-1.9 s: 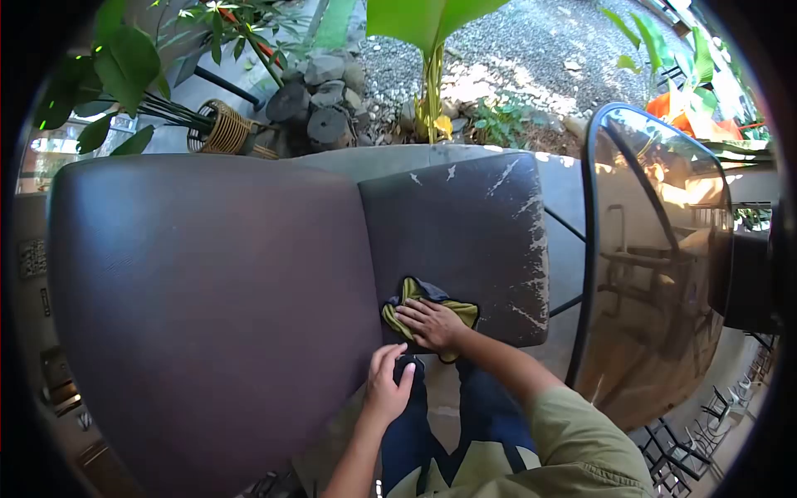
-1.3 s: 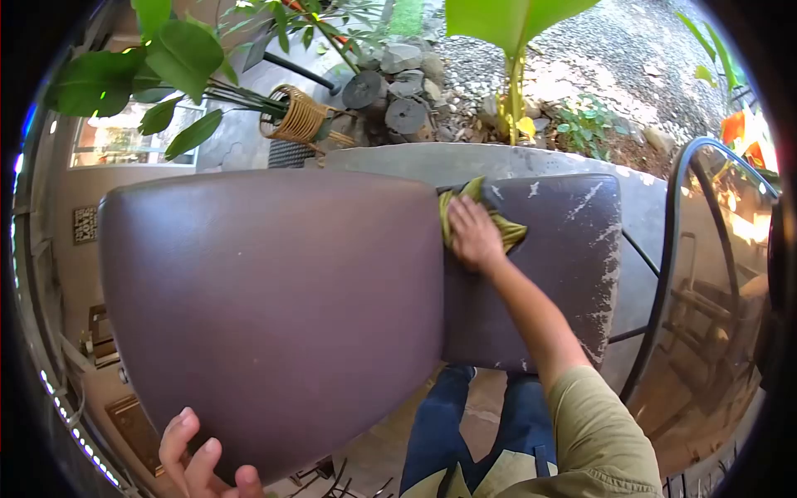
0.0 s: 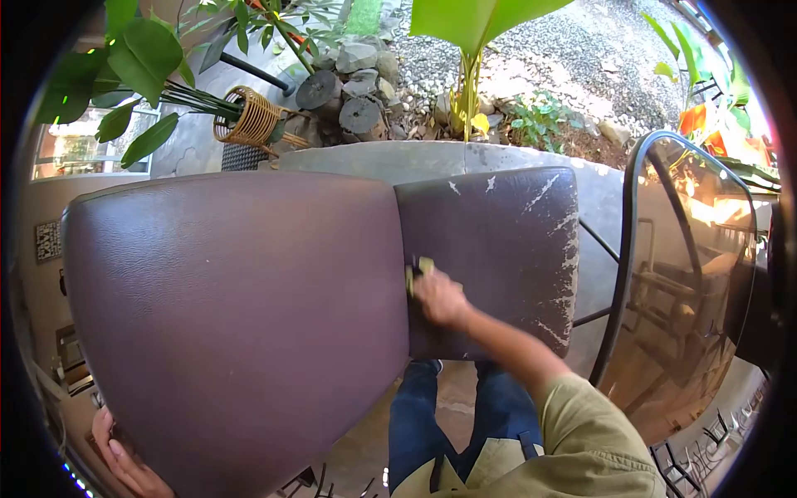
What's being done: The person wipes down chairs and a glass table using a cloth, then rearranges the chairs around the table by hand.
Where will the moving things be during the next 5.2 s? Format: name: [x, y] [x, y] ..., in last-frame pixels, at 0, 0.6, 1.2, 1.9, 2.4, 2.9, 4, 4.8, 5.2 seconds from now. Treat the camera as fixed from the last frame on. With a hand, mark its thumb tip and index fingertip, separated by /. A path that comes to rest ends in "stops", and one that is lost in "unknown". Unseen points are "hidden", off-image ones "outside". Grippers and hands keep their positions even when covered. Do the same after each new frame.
yellow-green and grey cleaning cloth: [421, 276] [472, 180] [470, 269] [515, 346] [488, 458] outside [308, 484] [231, 392] [95, 187]
left hand: [111, 445]/[106, 408] [109, 439]/[104, 407] [110, 430]/[107, 400] [119, 405]/[115, 380] outside outside [324, 484]/[330, 487] [218, 377]/[231, 374] [89, 188]/[105, 178]
right hand: [426, 301]/[415, 284] [465, 204]/[459, 182] [477, 279]/[466, 263] [514, 363]/[521, 346] [512, 460]/[504, 446] outside [300, 490]/[303, 494] [248, 423]/[259, 423] outside

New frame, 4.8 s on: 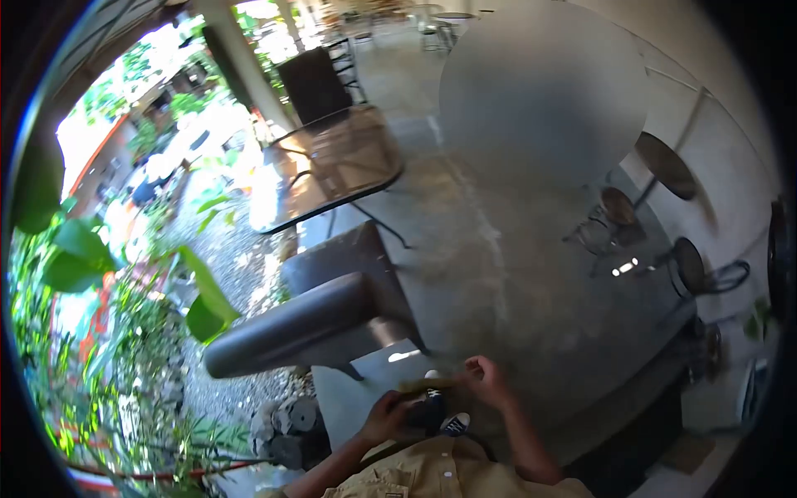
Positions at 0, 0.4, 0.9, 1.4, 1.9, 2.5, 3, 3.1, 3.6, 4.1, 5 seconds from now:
yellow-green and grey cleaning cloth: [426, 398] [216, 418] [209, 358] [201, 358] [193, 322] [197, 313] [198, 312] [197, 312] [192, 307] [192, 307] [347, 386]
brown leather chair with worn seat: [330, 305] [330, 305] [356, 328] [350, 327] [341, 307] [336, 298] [332, 301] [330, 301] [316, 295] [311, 287] [337, 293]
left hand: [399, 404]/[401, 397] [211, 407]/[216, 403] [202, 367]/[198, 365] [199, 357]/[193, 354] [192, 320]/[191, 321] [196, 313]/[196, 314] [198, 312]/[198, 313] [198, 311]/[197, 313] [191, 306]/[190, 307] [192, 304]/[194, 304] [360, 378]/[357, 376]
right hand: [461, 378]/[465, 372] [361, 315]/[372, 302] [332, 286]/[349, 261] [327, 280]/[346, 254] [315, 254]/[330, 229] [322, 242]/[335, 222] [331, 252]/[350, 241] [334, 255]/[351, 242] [316, 246]/[324, 232] [316, 242]/[325, 233] [474, 328]/[478, 319]

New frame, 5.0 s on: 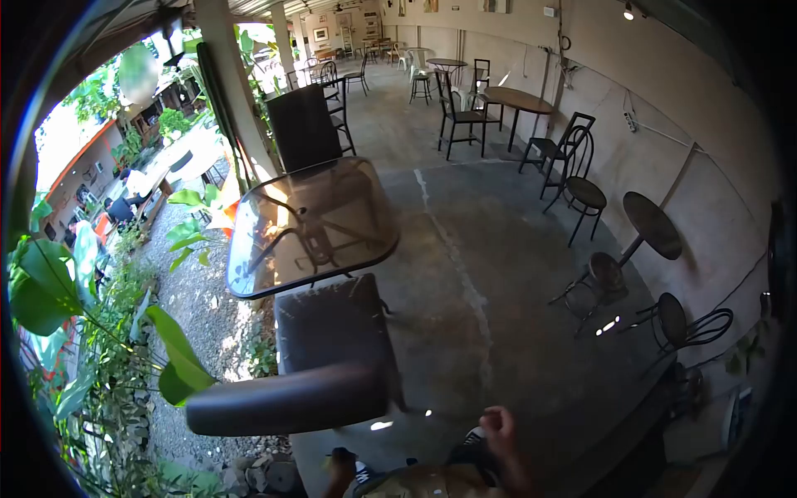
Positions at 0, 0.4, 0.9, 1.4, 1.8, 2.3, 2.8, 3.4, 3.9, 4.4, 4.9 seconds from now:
yellow-green and grey cleaning cloth: [339, 464] [509, 373] [514, 309] [476, 223] [445, 197] [388, 192] [369, 193] [324, 182] [257, 206] [241, 268] [243, 296]
left hand: [352, 457]/[348, 455] [493, 394]/[493, 385] [509, 304]/[505, 298] [456, 231]/[451, 226] [433, 210]/[427, 209] [383, 213]/[381, 218] [381, 265]/[373, 269] [344, 279]/[334, 289] [342, 272]/[334, 285] stops
right hand: [482, 422]/[485, 412] [517, 392]/[515, 373] [527, 322]/[525, 316] [506, 222]/[499, 216] [457, 182]/[452, 181] [383, 176]/[376, 164] [362, 199]/[362, 183] [313, 186]/[312, 173] [246, 209]/[243, 200] [228, 277]/[218, 271] [238, 302]/[223, 300]

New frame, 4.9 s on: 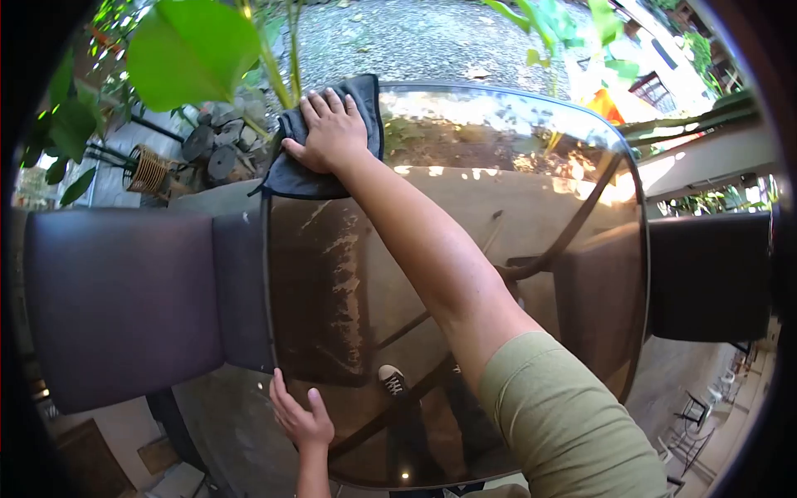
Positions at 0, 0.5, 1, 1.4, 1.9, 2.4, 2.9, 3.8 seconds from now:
yellow-green and grey cleaning cloth: [324, 141] [592, 150] [621, 315] [577, 423] [426, 451] [321, 434] [302, 222] [549, 134]
left hand: [313, 395]/[278, 377] [304, 390]/[274, 371] [303, 388]/[275, 369] [306, 385]/[276, 367] [314, 386]/[280, 369] [255, 411]/[261, 400] [282, 412]/[277, 394] [257, 408]/[255, 395]
right hand: [290, 138]/[310, 97] [584, 124]/[602, 116] [621, 311]/[643, 288] [561, 421]/[596, 406] [391, 476]/[407, 444] [291, 449]/[275, 414] [256, 234]/[262, 177] [529, 111]/[547, 96]

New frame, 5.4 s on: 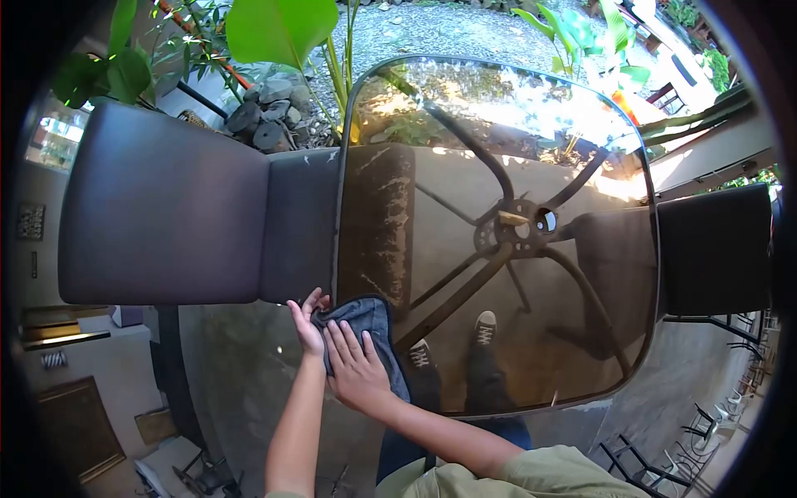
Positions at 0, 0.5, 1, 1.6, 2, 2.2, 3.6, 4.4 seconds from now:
yellow-green and grey cleaning cloth: [361, 344] [369, 241] [347, 127] [463, 95] [575, 115] [616, 144] [385, 153] [638, 226]
left hand: [286, 302]/[319, 289] [315, 284]/[311, 264] [351, 265]/[325, 238] [337, 257]/[329, 236] [341, 256]/[332, 235] [346, 256]/[338, 235] [365, 211]/[346, 187] [346, 252]/[339, 230]
right hand: [327, 372]/[329, 333] [325, 261]/[327, 212] [314, 138]/[310, 134] [438, 79]/[458, 55] [562, 96]/[582, 85] [608, 125]/[626, 122] [353, 166]/[359, 131] [630, 210]/[643, 199]

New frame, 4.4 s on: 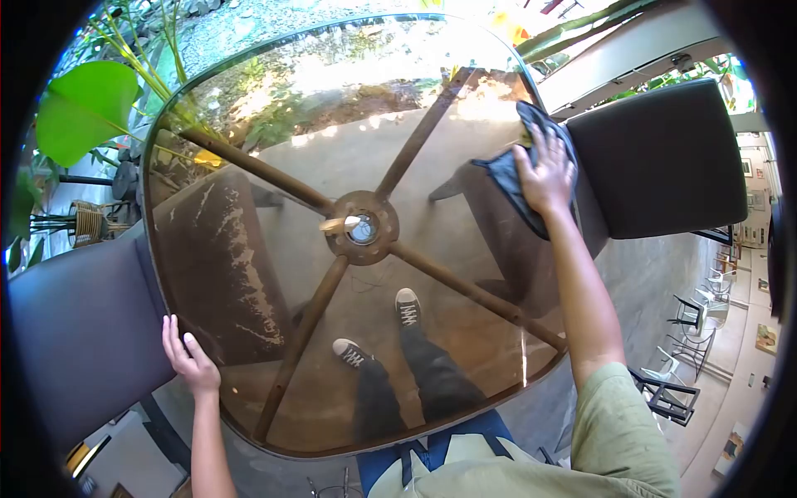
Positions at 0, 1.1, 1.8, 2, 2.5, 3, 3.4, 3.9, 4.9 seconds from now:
yellow-green and grey cleaning cloth: [533, 168] [197, 324] [440, 230] [524, 221] [526, 270] [218, 293] [220, 373] [381, 294] [296, 371]
left hand: [185, 339]/[174, 318] [165, 362]/[158, 332] [174, 346]/[171, 325] [196, 381]/[178, 355] [219, 415]/[200, 389] [222, 414]/[201, 388] [214, 428]/[191, 404] [229, 426]/[207, 400] [226, 426]/[204, 400]
right hand: [513, 151]/[534, 130] [173, 358]/[163, 331] [427, 253]/[431, 196] [509, 232]/[525, 188] [509, 261]/[528, 244] [197, 302]/[200, 261] [206, 396]/[191, 372] [378, 309]/[373, 271] [278, 386]/[281, 356]

